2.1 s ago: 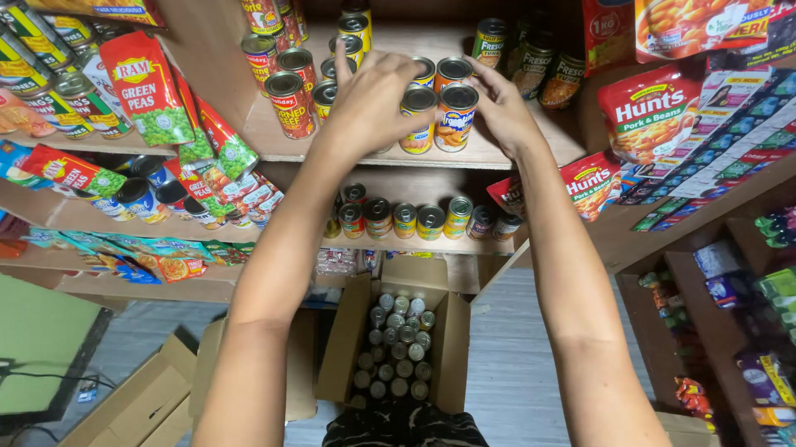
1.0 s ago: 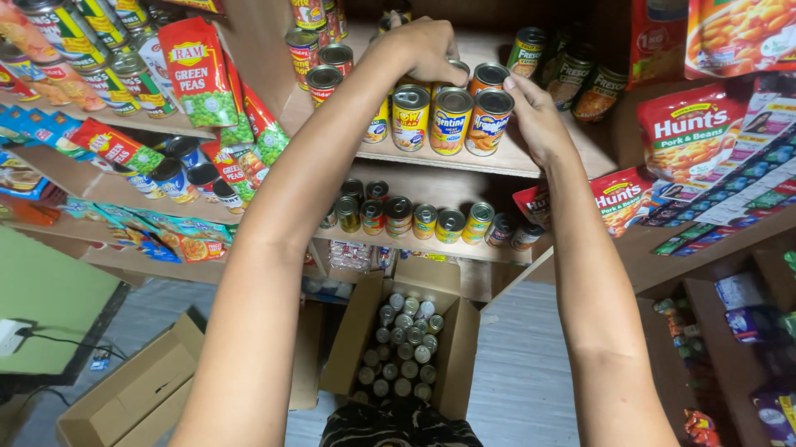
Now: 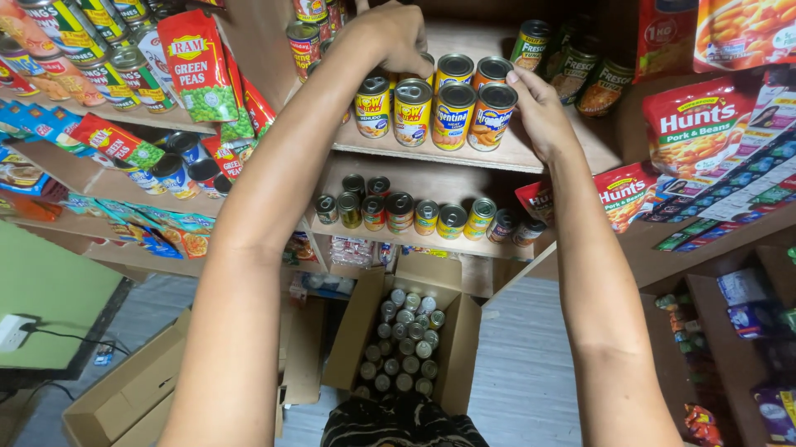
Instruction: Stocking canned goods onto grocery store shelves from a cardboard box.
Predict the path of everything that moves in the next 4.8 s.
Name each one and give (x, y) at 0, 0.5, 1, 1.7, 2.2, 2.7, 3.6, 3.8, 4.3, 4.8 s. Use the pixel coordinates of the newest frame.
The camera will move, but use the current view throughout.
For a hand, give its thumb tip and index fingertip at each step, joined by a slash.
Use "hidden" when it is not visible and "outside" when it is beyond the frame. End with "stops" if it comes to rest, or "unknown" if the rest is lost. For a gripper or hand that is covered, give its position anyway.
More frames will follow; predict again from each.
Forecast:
left hand: (427, 75)/(415, 47) (458, 71)/(454, 36) (467, 77)/(458, 50) (449, 119)/(471, 85) (496, 113)/(497, 70) unknown

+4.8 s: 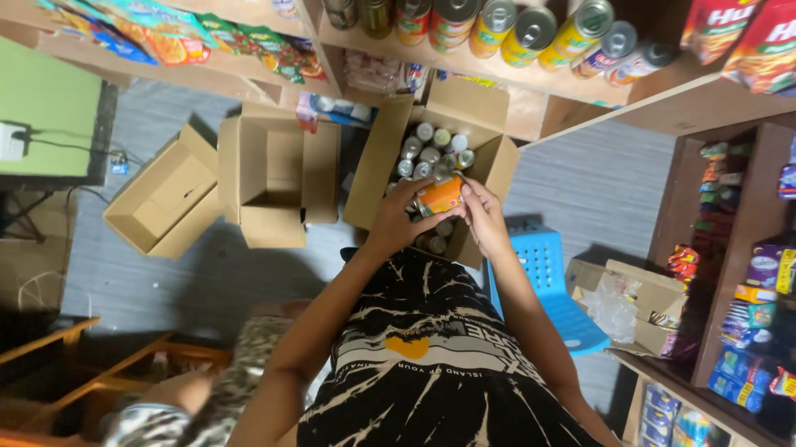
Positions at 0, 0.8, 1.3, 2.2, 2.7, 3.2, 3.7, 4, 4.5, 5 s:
yellow Wow Ulam menudo can: (439, 196) (459, 192) (457, 184) (455, 185) (566, 37) outside outside outside hidden hidden
left hand: (441, 219)/(431, 181) (429, 182)/(452, 209) (451, 207)/(448, 188) (459, 219)/(444, 172) (484, 103)/outside outside outside outside outside (410, 202)/(399, 174)
right hand: (464, 190)/(451, 179) (474, 194)/(471, 171) (479, 191)/(478, 162) (480, 192)/(488, 153) (549, 78)/outside unknown

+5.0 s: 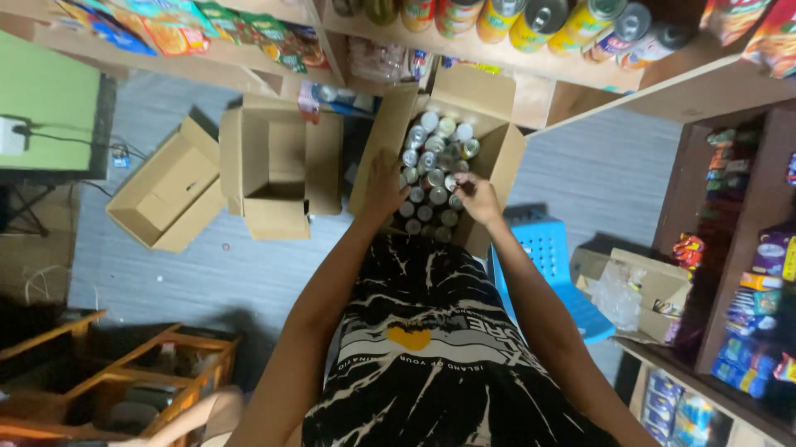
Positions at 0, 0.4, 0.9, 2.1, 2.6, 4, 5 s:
yellow Wow Ulam can: hidden hidden hidden hidden (478, 162) (490, 151) (484, 147)
left hand: (410, 188)/(399, 160) (412, 208)/(401, 182) (410, 213)/(402, 187) (400, 209)/(394, 189) (439, 173)/(445, 156) (483, 193)/(463, 170) (480, 192)/(456, 147)
right hand: (453, 189)/(454, 176) (443, 219)/(447, 214) (434, 206)/(451, 189) (447, 181)/(461, 167) (503, 170)/(497, 146) (496, 166)/(510, 107) (486, 169)/(512, 106)

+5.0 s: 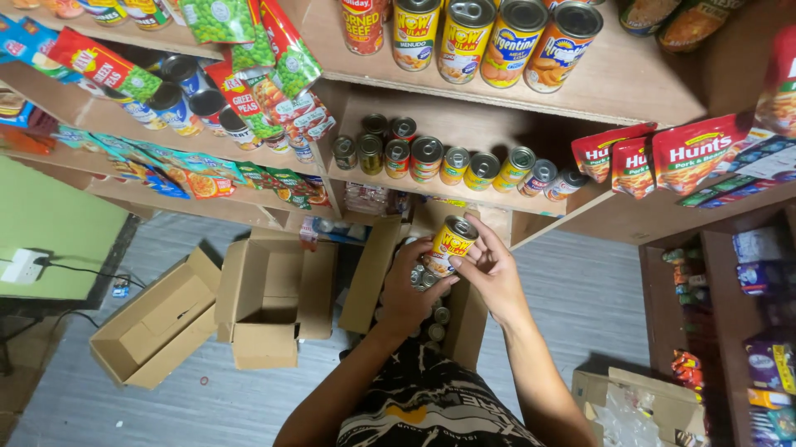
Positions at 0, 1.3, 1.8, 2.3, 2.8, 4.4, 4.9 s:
yellow Wow Ulam can: (450, 246) (451, 237) (437, 160) outside outside hidden outside
left hand: (452, 282)/(429, 246) (452, 244)/(444, 203) (437, 186)/(418, 121) outside outside unknown
right hand: (454, 262)/(466, 218) (452, 263)/(468, 211) (500, 198)/(498, 184) (544, 70)/(564, 55) (539, 75)/(549, 67) (547, 72)/(556, 65) (547, 71)/(556, 64)

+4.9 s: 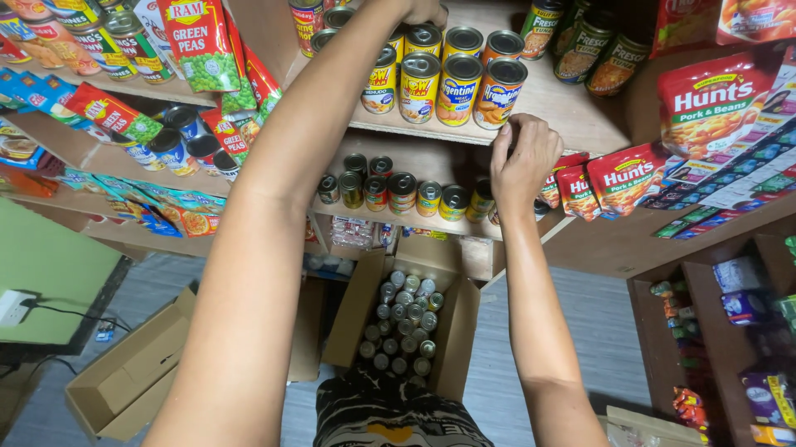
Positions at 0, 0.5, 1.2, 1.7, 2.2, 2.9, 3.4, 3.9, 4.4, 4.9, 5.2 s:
green Fresca tuna can: hidden hidden hidden hidden hidden hidden (433, 306) (458, 300) (465, 304) (483, 282) (492, 275)
right hand: (506, 126)/(514, 120) (504, 125)/(513, 120) (429, 328)/(429, 322) (425, 379)/(428, 355) (409, 344)/(418, 321) (411, 335)/(418, 318) (447, 304)/(450, 280) (468, 304)/(462, 283) (475, 308)/(472, 284) (484, 310)/(493, 277) (495, 300)/(509, 268)

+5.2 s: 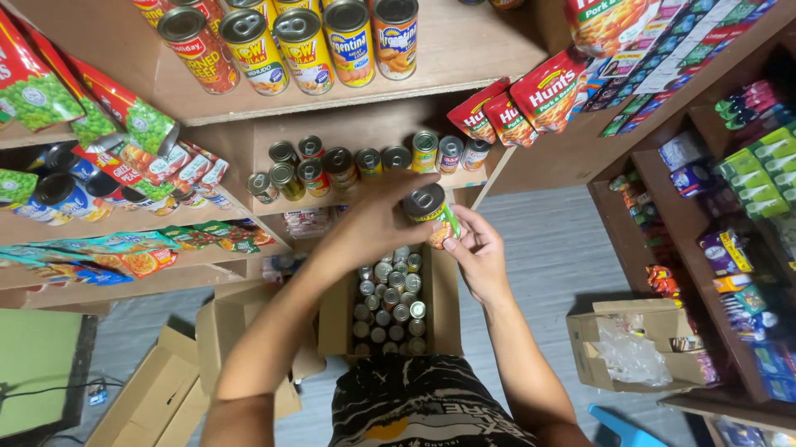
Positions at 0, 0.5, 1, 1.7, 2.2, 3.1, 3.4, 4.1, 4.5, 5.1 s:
green Fresca tuna can: (432, 216) outside outside (426, 32) (428, 32) (431, 31) (429, 32) (426, 26) stops
green Fresca tuna can: hidden outside outside outside outside outside outside outside (470, 14) (479, 16)
left hand: (434, 228)/(430, 174) outside outside (429, 41)/outside outside outside outside outside (480, 10)/outside outside
right hand: (445, 240)/(451, 204) (452, 225)/(463, 196) (453, 230)/(457, 207) (436, 83)/(467, 39) (417, 63)/(431, 17) (424, 63)/(440, 23) (422, 62)/(441, 23) (478, 65)/(488, 61) (483, 62)/(498, 48) (453, 57)/(499, 9)

